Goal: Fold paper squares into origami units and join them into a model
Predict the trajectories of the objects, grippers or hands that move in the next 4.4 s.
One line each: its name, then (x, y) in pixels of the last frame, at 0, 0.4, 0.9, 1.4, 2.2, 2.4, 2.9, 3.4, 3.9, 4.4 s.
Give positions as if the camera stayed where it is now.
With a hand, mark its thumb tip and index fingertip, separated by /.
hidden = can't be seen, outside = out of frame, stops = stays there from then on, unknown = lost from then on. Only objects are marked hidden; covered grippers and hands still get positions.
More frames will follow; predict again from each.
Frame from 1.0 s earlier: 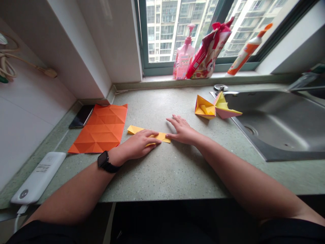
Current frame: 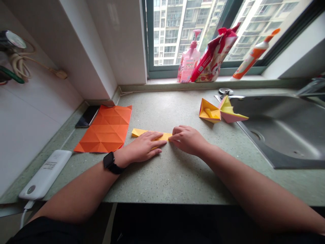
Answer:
yellow folded origami paper: (153, 136) (154, 137) (166, 137) (163, 134) (161, 131) stops
left hand: (161, 151)/(167, 144) (161, 151)/(164, 143) (159, 150)/(160, 142) (159, 152)/(162, 141) (159, 149)/(159, 142) (159, 147)/(159, 141) (157, 144)/(160, 140) (157, 147)/(159, 141) (157, 148)/(162, 141) (157, 149)/(161, 147)
right hand: (172, 139)/(170, 144) (167, 143)/(169, 148) (175, 131)/(176, 135) (169, 137)/(163, 134) (167, 144)/(161, 142) (167, 144)/(161, 143) (167, 145)/(160, 143) (164, 149)/(158, 149) (166, 143)/(163, 143) (166, 144)/(163, 144)

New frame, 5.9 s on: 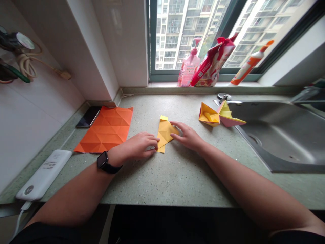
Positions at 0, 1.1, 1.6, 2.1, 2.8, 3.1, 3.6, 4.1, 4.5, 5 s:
yellow folded origami paper: (166, 133) (151, 123) (151, 131) (153, 130) (152, 134) stops
left hand: (156, 151)/(157, 154) (146, 128)/(146, 131) (159, 148)/(160, 146) (159, 150)/(163, 146) (160, 150)/(165, 146) (160, 151)/(164, 147) (160, 152)/(163, 151) (160, 152)/(163, 150) (160, 154)/(166, 149) (161, 153)/(164, 151)
right hand: (171, 135)/(168, 124) (184, 126)/(186, 110) (170, 139)/(165, 133) (167, 146)/(165, 145) (168, 145)/(167, 147) (168, 145)/(168, 147) (169, 145)/(169, 147) (168, 141)/(168, 142) (168, 141)/(168, 142) (165, 144)/(163, 137)

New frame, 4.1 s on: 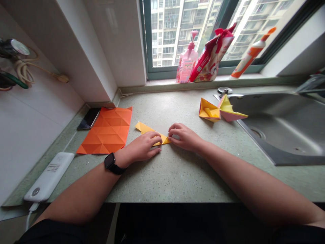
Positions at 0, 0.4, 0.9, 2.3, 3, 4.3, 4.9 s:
yellow folded origami paper: (152, 133) (152, 132) (152, 133) (152, 133) (155, 134) (158, 129) (158, 128)
left hand: (161, 150)/(163, 148) (161, 152)/(167, 147) (161, 151)/(165, 149) (160, 151)/(164, 149) (160, 150)/(162, 143) (158, 148)/(157, 140) (158, 141)/(160, 142)
right hand: (168, 138)/(169, 140) (168, 139)/(169, 140) (165, 142)/(163, 135) (171, 140)/(166, 127) (162, 142)/(163, 128) (169, 138)/(163, 139) (169, 137)/(164, 137)

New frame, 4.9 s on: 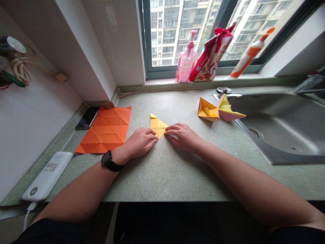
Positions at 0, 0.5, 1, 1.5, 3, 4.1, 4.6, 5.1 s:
yellow folded origami paper: (157, 127) (158, 130) (158, 129) (157, 129) (157, 129) (159, 133) (160, 135) (154, 124)
left hand: (157, 141)/(159, 141) (156, 141)/(160, 139) (155, 140)/(158, 140) (154, 140)/(156, 141) (155, 139)/(156, 140) (154, 138)/(158, 133) (153, 136)/(159, 132) (147, 126)/(148, 127)
right hand: (168, 137)/(163, 137) (167, 137)/(162, 137) (163, 145)/(158, 144) (159, 152)/(154, 150) (161, 143)/(160, 144) (167, 137)/(162, 131) (167, 142)/(159, 132) (169, 134)/(165, 126)

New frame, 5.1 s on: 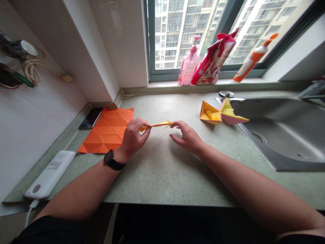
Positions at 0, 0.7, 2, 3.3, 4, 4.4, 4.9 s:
yellow folded origami paper: (156, 125) (170, 127) (159, 134) (160, 140) stops
left hand: (149, 127)/(150, 129) (163, 138)/(162, 137) (157, 135)/(158, 125) (156, 134)/(157, 126) (154, 135)/(157, 136) (150, 138)/(161, 131) (153, 143)/(160, 135)
right hand: (170, 136)/(167, 128) (162, 141)/(161, 135) (163, 137)/(164, 132) (167, 136)/(162, 128) (171, 134)/(164, 126) (173, 137)/(163, 132) (172, 137)/(165, 138)

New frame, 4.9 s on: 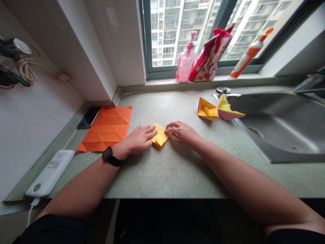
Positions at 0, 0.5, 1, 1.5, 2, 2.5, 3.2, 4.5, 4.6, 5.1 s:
left hand: (152, 140)/(159, 133) (159, 142)/(159, 129) (162, 143)/(160, 128) (160, 140)/(162, 128) (159, 139)/(160, 127) (160, 141)/(160, 126) (158, 143)/(153, 126) (154, 139)/(158, 140) stops
right hand: (170, 134)/(164, 135) (164, 134)/(164, 134) (161, 141)/(158, 129) (159, 140)/(158, 126) (159, 140)/(161, 126) (158, 141)/(160, 126) (160, 141)/(161, 126) (164, 135)/(160, 126) (164, 139)/(159, 132) (167, 138)/(162, 139)

